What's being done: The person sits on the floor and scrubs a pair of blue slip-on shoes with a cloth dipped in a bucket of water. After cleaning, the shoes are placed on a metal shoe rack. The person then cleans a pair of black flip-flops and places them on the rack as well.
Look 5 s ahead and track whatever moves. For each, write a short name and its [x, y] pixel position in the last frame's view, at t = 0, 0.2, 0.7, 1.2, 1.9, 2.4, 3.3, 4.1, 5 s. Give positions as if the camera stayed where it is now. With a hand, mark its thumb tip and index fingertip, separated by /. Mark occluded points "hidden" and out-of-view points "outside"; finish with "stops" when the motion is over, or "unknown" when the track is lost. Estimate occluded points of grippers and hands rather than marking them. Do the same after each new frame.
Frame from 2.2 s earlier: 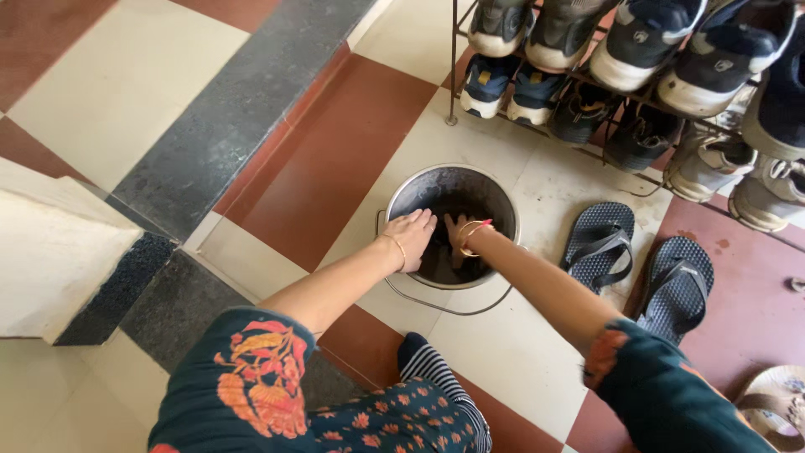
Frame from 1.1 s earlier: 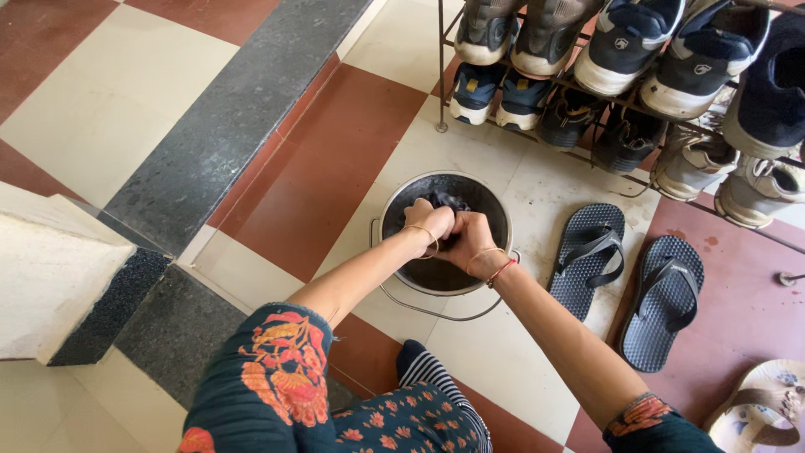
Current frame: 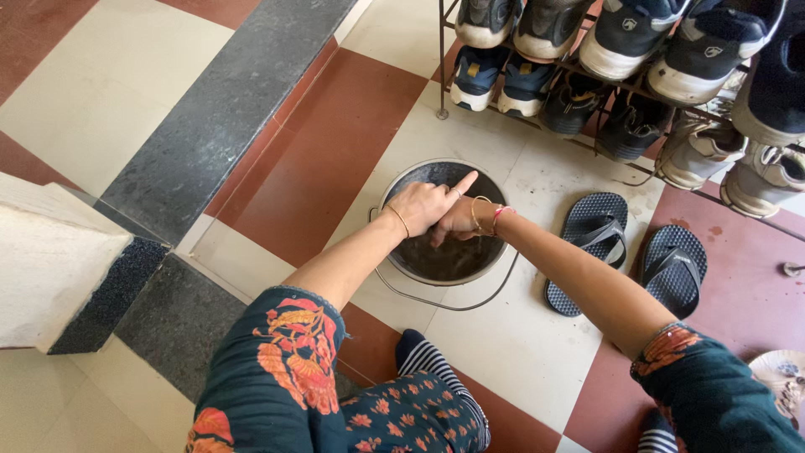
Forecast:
dark checked cloth: [434, 232] [438, 231] hidden hidden [436, 205] [578, 203] [598, 233] [605, 235] [576, 284]
left hand: [436, 220]/[470, 167] [436, 225]/[454, 167] [434, 201]/[435, 185] [444, 211]/[440, 206] [440, 233]/[429, 226] [556, 216]/[559, 180] [572, 233]/[580, 211] [590, 229]/[585, 220] [588, 239]/[586, 223]
right hand: [434, 242]/[447, 231] [440, 230]/[443, 221] [447, 200]/[452, 196] [451, 191]/[453, 187] [445, 232]/[442, 189] [577, 227]/[586, 186] [589, 249]/[599, 224] [590, 259]/[587, 235] [587, 317]/[569, 283]

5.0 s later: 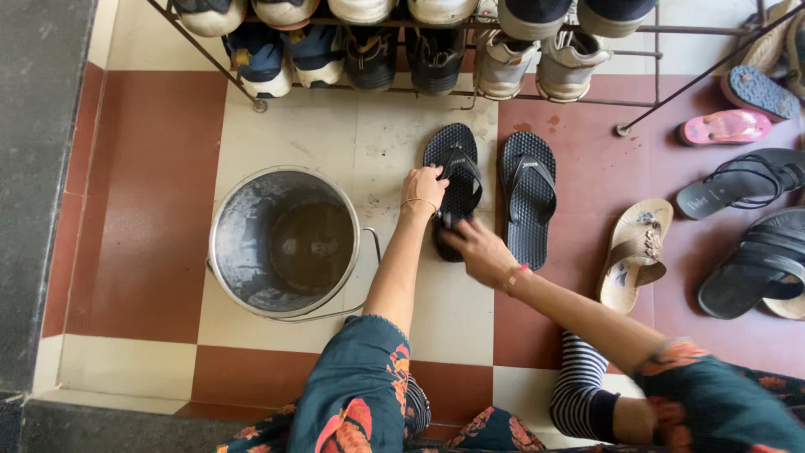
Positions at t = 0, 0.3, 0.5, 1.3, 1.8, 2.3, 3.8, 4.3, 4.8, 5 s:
dark checked cloth: [449, 230] [454, 188] [458, 174] [448, 163] [432, 160] [432, 161] [458, 201] [455, 185] [487, 196] [479, 155]
black flip-flop: [454, 191] [449, 195] [448, 190] [446, 197] [445, 204] [450, 204] [450, 215] [447, 218] [452, 217] [450, 212]
left hand: [446, 180]/[440, 166] [439, 178]/[440, 170] [436, 173]/[439, 156] [474, 224]/[456, 202] [465, 250]/[453, 212] [466, 250]/[454, 211] [440, 194]/[433, 179] [433, 194]/[434, 187] [447, 192]/[438, 193] [453, 206]/[445, 204]
right hand: [469, 255]/[443, 233] [468, 214]/[458, 191] [454, 212]/[445, 188] [457, 172]/[444, 147] [453, 173]/[429, 156] [457, 177]/[422, 169] [470, 220]/[451, 201] [478, 203]/[454, 189] [493, 206]/[495, 193] [481, 170]/[486, 145]

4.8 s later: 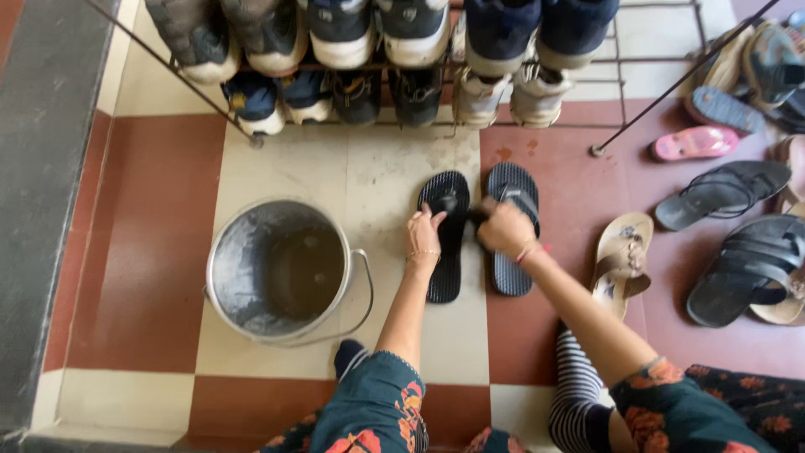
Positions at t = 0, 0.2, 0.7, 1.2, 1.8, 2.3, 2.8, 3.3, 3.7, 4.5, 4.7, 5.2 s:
dark checked cloth: [477, 215] [466, 177] [463, 224] [450, 202] [437, 243] [450, 252] [453, 195] [463, 230] [438, 195] [503, 239] [485, 212] [481, 226]
black flip-flop: [444, 237] [442, 233] [439, 233] [443, 234] [437, 238] [434, 239] [443, 231] [443, 226] [449, 226] [428, 222] stops
black flip-flop: [512, 228] [512, 228] [512, 228] [512, 228] [512, 228] [512, 228] [512, 228] [512, 228] [512, 228] [516, 217] [503, 201] [501, 194]
left hand: [439, 213]/[430, 214] [445, 226]/[437, 225] [438, 227]/[433, 226] [435, 222]/[433, 218] [424, 217]/[436, 208] [447, 222]/[427, 210] [427, 199]/[426, 199] [424, 193]/[427, 199] [422, 199]/[423, 197] [449, 226]/[438, 186] [488, 267]/[469, 199] [481, 266]/[454, 201]
right hand: [483, 224]/[484, 212] [469, 191]/[471, 168] [466, 248]/[462, 225] [453, 220]/[448, 196] [448, 266]/[432, 243] [454, 254]/[454, 234] [465, 207]/[460, 180] [471, 249]/[454, 226] [450, 216]/[433, 184] [509, 244]/[505, 223] [486, 218]/[490, 198] [488, 250]/[478, 228]

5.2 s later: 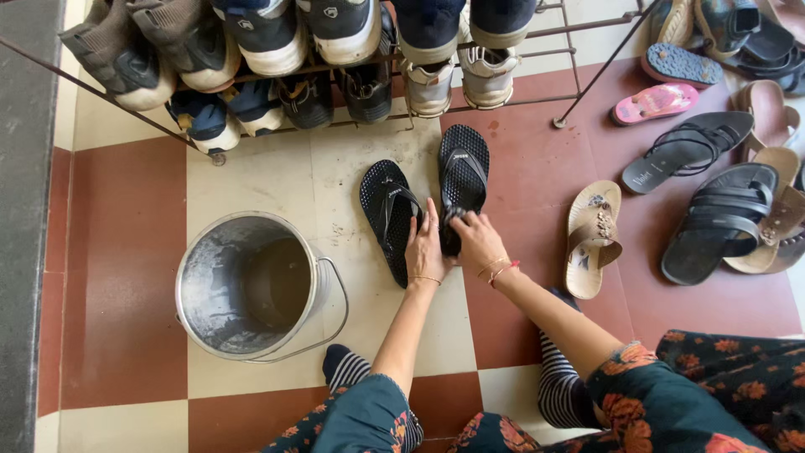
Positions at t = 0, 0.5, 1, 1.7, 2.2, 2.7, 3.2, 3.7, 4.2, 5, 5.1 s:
dark checked cloth: [454, 221] [461, 188] [477, 200] [488, 201] [458, 185] [470, 215] [464, 203] [473, 161] [454, 180] [488, 178] [477, 171]
black flip-flop: [462, 190] [461, 191] [466, 202] [467, 194] [463, 196] [462, 200] [468, 199] [469, 196] [469, 199] [463, 214] [459, 207]
left hand: [459, 262]/[423, 201] [471, 263]/[423, 198] [487, 269]/[440, 208] [471, 258]/[469, 219] [466, 262]/[468, 219] [465, 260]/[463, 226] [478, 261]/[460, 235] [476, 258]/[457, 213] [469, 259]/[457, 218] [456, 214]/[435, 187] [482, 222]/[437, 192]
right hand: [464, 245]/[452, 224] [457, 222]/[456, 191] [476, 216]/[476, 202] [500, 187]/[505, 194] [469, 190]/[474, 172] [476, 220]/[482, 216] [465, 224]/[462, 207] [483, 173]/[479, 158] [468, 187]/[452, 180] [503, 186]/[504, 170] [490, 197]/[488, 179]

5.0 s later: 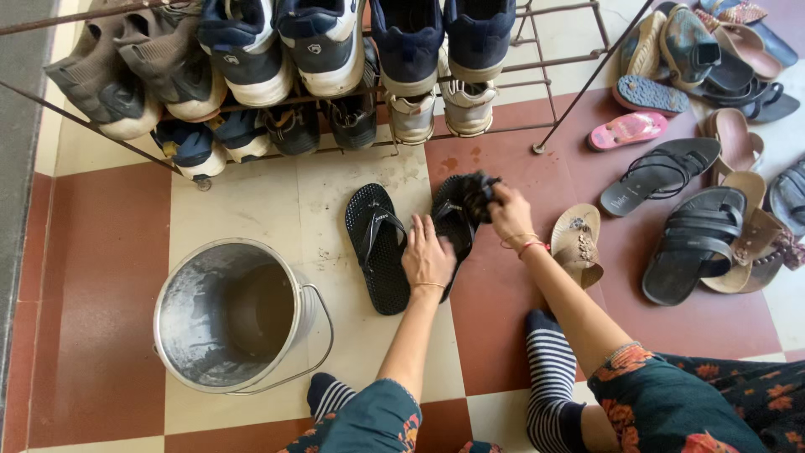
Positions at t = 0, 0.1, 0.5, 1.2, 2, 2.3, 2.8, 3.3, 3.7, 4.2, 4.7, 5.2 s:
dark checked cloth: [474, 195] [463, 189] [460, 199] [458, 230] [470, 182] [455, 201] [455, 197] [465, 194] [501, 242] [447, 209] [455, 184] [460, 242]
left hand: [443, 233]/[422, 206] [469, 241]/[424, 212] [441, 237]/[425, 207] [434, 238]/[424, 204] [464, 252]/[459, 229] [464, 251]/[459, 231] [464, 252]/[462, 234] [469, 254]/[463, 234] [458, 242]/[449, 232] [443, 224]/[425, 208] stops
right hand: [490, 203]/[490, 187] [477, 214]/[475, 197] [464, 233]/[463, 208] [475, 245]/[453, 232] [490, 190]/[472, 176] [471, 206]/[451, 209] [466, 197]/[448, 201] [483, 200]/[462, 184] [499, 231]/[492, 220] [460, 237]/[449, 219] [475, 203]/[456, 181] [478, 265]/[459, 257]

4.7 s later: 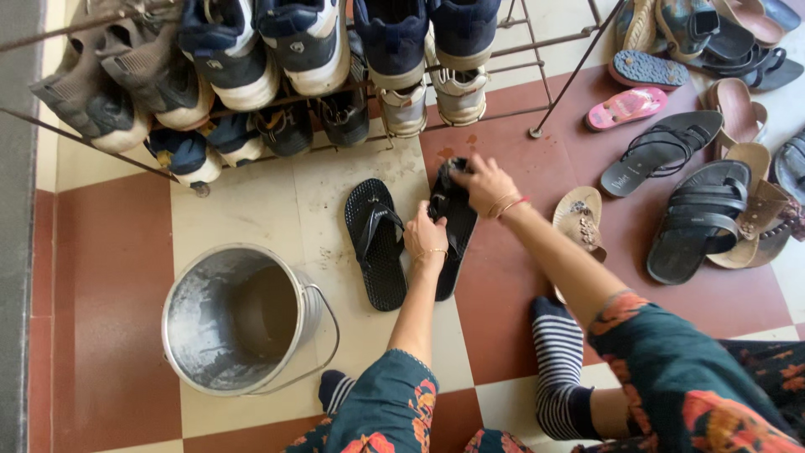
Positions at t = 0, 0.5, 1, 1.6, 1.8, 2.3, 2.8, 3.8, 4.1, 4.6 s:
dark checked cloth: [453, 175] [461, 233] [474, 225] [441, 170] [450, 175] [486, 246] [268, 250] [261, 310] stops
black flip-flop: [376, 244] [376, 244] [376, 244] [376, 244] [376, 244] [376, 244] [376, 244] [376, 234] [377, 238] [396, 238]
black flip-flop: [448, 233] [445, 234] [444, 229] [447, 226] [449, 229] [448, 231] [442, 238] [442, 238] [443, 234] [474, 210]
left hand: [443, 218]/[428, 204] [440, 220]/[424, 207] [438, 216]/[418, 208] [442, 216]/[423, 206] [441, 218]/[423, 206] [449, 211]/[426, 206] [254, 257]/[248, 255] [372, 270]/[352, 249] [379, 266]/[361, 250] [397, 255]/[393, 259]
right hand: [474, 194]/[453, 173] [480, 256]/[460, 249] [471, 251]/[455, 229] [455, 188]/[430, 172] [457, 200]/[447, 171] [471, 225]/[477, 227] [290, 297]/[272, 258] [393, 292]/[404, 256] [418, 266]/[450, 231] [446, 211]/[520, 194]

